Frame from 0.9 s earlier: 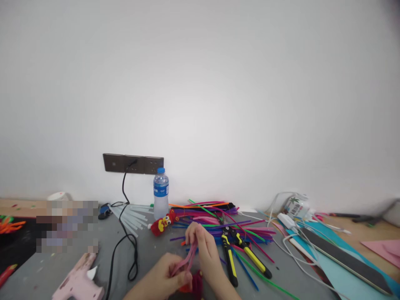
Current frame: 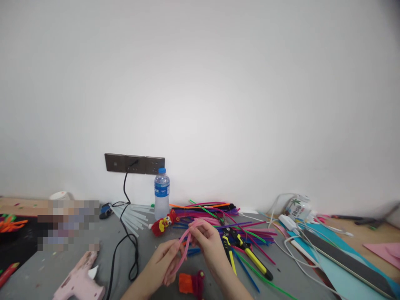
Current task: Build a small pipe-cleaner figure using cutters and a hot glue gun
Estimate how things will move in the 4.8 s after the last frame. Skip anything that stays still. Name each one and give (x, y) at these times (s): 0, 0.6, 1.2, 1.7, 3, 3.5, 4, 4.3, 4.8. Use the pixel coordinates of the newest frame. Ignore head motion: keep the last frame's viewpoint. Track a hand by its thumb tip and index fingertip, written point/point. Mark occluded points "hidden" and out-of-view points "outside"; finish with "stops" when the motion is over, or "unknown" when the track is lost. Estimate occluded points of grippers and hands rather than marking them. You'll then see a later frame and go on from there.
pink pipe cleaner: (187, 241) (185, 246) (187, 245) (187, 241) (187, 233) (187, 232) (188, 231) (187, 230) (191, 230)
left hand: (180, 241)/(185, 257) (182, 243)/(187, 262) (183, 244)/(193, 256) (191, 266)/(185, 228) (182, 249)/(178, 236) (179, 244)/(186, 237) (181, 243)/(186, 253) (179, 237)/(183, 248) (184, 244)/(177, 268)
right hand: (189, 227)/(189, 228) (190, 227)/(190, 223) (192, 225)/(192, 227) (194, 224)/(194, 227) (201, 217)/(200, 221) (196, 221)/(195, 224) (197, 218)/(196, 224) (196, 219)/(197, 225) (191, 223)/(188, 239)

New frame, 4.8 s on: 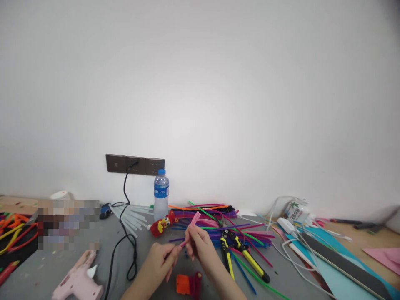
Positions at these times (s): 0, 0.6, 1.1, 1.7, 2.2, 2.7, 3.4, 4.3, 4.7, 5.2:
pink pipe cleaner: (189, 232) (182, 226) (174, 228) (166, 231) (163, 223) (167, 224) (169, 224) (170, 224) (170, 223) (174, 227)
yellow and black cutters: (236, 251) (236, 251) (236, 251) (236, 251) (235, 253) (235, 257) (250, 248) (221, 232) (190, 254) (190, 253)
left hand: (182, 245)/(175, 269) (165, 227)/(167, 228) (167, 229)/(168, 221) (168, 231)/(173, 243) (165, 226)/(165, 238) (169, 229)/(172, 236) (169, 230)/(174, 237) (171, 232)/(175, 238) (172, 234)/(174, 236) (174, 237)/(178, 239)
right hand: (190, 224)/(186, 240) (195, 221)/(194, 225) (182, 234)/(188, 241) (175, 240)/(177, 245) (219, 230)/(223, 233) (227, 247)/(236, 229) (244, 227)/(241, 234) (224, 219)/(202, 215) (170, 232)/(164, 231) (189, 241)/(172, 242)

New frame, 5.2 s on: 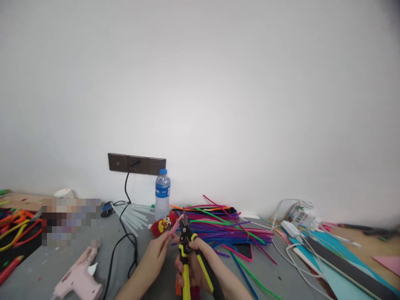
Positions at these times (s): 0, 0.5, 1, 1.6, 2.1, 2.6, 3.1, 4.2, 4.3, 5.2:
pink pipe cleaner: (174, 227) (174, 226) (173, 227) (169, 221) (188, 236) (190, 246) (183, 240) (185, 242) (186, 240) (189, 237)
cut piece of pink pipe cleaner: hidden hidden (176, 231) (171, 237) (171, 245) stops
yellow and black cutters: (190, 254) (193, 252) (229, 236) (234, 241) stops
left hand: (174, 237)/(179, 239) (173, 237)/(178, 237) (172, 236)/(171, 241) (166, 230)/(173, 233) (179, 243)/(184, 251) (190, 258)/(187, 265) (180, 242)/(172, 251) (174, 235)/(173, 237) (176, 239)/(176, 238) (180, 249)/(183, 252)
right hand: (189, 242)/(172, 242) (189, 242)/(180, 236) (219, 223)/(222, 213) (210, 222)/(212, 214) (197, 224)/(191, 237) (192, 228)/(193, 245) (185, 236)/(185, 243) (179, 243)/(178, 248) (181, 241)/(180, 244) (187, 235)/(187, 242)

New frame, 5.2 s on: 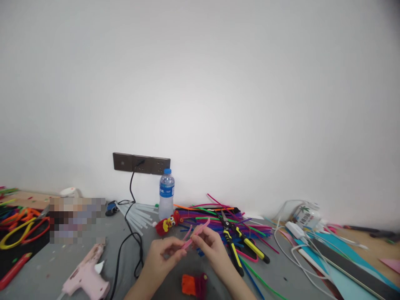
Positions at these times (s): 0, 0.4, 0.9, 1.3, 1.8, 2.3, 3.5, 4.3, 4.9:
pink pipe cleaner: (194, 237) (192, 247) (191, 252) (188, 247) (188, 246) (185, 250) (185, 243) (187, 253) (187, 259)
left hand: (186, 249)/(188, 252) (190, 257)/(186, 262) (193, 268)/(187, 267) (189, 251)/(182, 256) (187, 247)/(178, 254) (186, 245)/(177, 254) (183, 238)/(181, 248) (190, 253)/(183, 265) (190, 249)/(191, 266)
right hand: (193, 235)/(192, 242) (190, 253)/(190, 254) (190, 249)/(192, 250) (190, 243)/(192, 247) (187, 244)/(189, 249) (185, 244)/(188, 249) (185, 242)/(187, 246) (189, 240)/(190, 244) (189, 250)/(193, 249)

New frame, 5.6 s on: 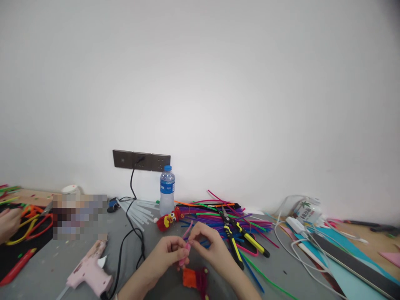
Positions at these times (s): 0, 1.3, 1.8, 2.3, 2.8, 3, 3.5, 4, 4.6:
pink pipe cleaner: (186, 252) (184, 248) (182, 242) (183, 239) (186, 248) (186, 251) (184, 259) (182, 255) (182, 253)
left hand: (192, 249)/(187, 253) (190, 245)/(186, 251) (186, 236)/(180, 245) (185, 236)/(182, 241) (187, 239)/(191, 252) (188, 241)/(192, 256) (187, 255)/(191, 261) (188, 248)/(184, 257) (189, 245)/(187, 258)
right hand: (190, 239)/(190, 244) (186, 237)/(190, 241) (189, 237)/(187, 242) (187, 234)/(185, 237) (191, 234)/(190, 241) (189, 235)/(189, 243) (188, 243)/(187, 249) stops

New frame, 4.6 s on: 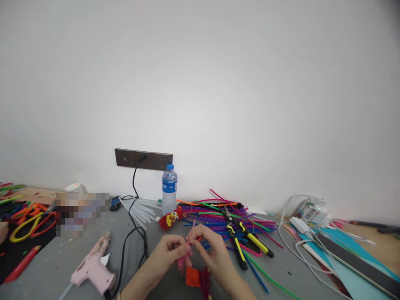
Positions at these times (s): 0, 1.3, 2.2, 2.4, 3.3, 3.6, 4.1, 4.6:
pink pipe cleaner: (185, 253) (185, 252) (187, 249) (189, 247) (190, 244) (191, 244) (192, 243) (191, 240)
left hand: (193, 244)/(190, 258) (190, 241)/(186, 255) (190, 240)/(191, 254) (191, 243)/(193, 254) (193, 243)/(192, 249) (194, 244)/(190, 248) (192, 243)/(189, 254) (193, 243)/(187, 255)
right hand: (191, 238)/(191, 246) (187, 248)/(188, 243) (191, 248)/(191, 246) (191, 246)/(189, 244) (192, 245)/(189, 242) (191, 244)/(190, 243) (196, 239)/(195, 239) (197, 234)/(196, 238)

